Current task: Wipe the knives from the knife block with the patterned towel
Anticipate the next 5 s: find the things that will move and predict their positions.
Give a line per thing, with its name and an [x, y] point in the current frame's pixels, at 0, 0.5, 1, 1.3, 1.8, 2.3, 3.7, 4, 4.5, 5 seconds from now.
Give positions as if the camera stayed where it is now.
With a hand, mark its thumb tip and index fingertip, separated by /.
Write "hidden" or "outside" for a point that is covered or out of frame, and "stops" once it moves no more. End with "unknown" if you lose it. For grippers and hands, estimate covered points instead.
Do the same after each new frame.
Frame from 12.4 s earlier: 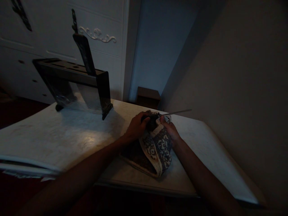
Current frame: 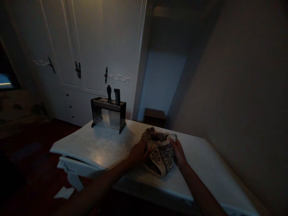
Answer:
patterned towel: [158, 153] [167, 161] [167, 165] [168, 166] [171, 160] [175, 163] [180, 168] [189, 167] [207, 164] hidden
left hand: [152, 150]/[148, 144] [155, 153]/[153, 150] [157, 152]/[156, 153] [164, 161]/[161, 148] [168, 157]/[162, 144] [165, 151]/[160, 146] [163, 147]/[159, 144] [164, 147]/[160, 145] [164, 153]/[163, 152] [163, 154]/[162, 152]
right hand: [170, 139]/[169, 137] [184, 147]/[188, 138] [188, 146]/[192, 148] [169, 161]/[177, 144] [193, 164]/[190, 157] [218, 168]/[216, 167] [196, 156]/[195, 151] [209, 150]/[210, 148] [208, 145]/[204, 140] unknown

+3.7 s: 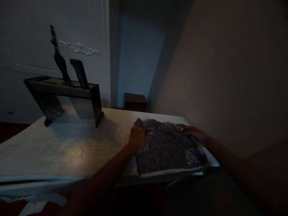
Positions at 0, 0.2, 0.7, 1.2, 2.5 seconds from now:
patterned towel: [167, 148] [174, 145] [187, 138] hidden hidden
left hand: [151, 132]/[145, 130] [152, 132]/[147, 131] [152, 139]/[150, 137] [151, 139]/[150, 138] [113, 123]/[115, 123]
right hand: [181, 134]/[178, 130] [189, 127]/[189, 125] [189, 123]/[185, 119] unknown

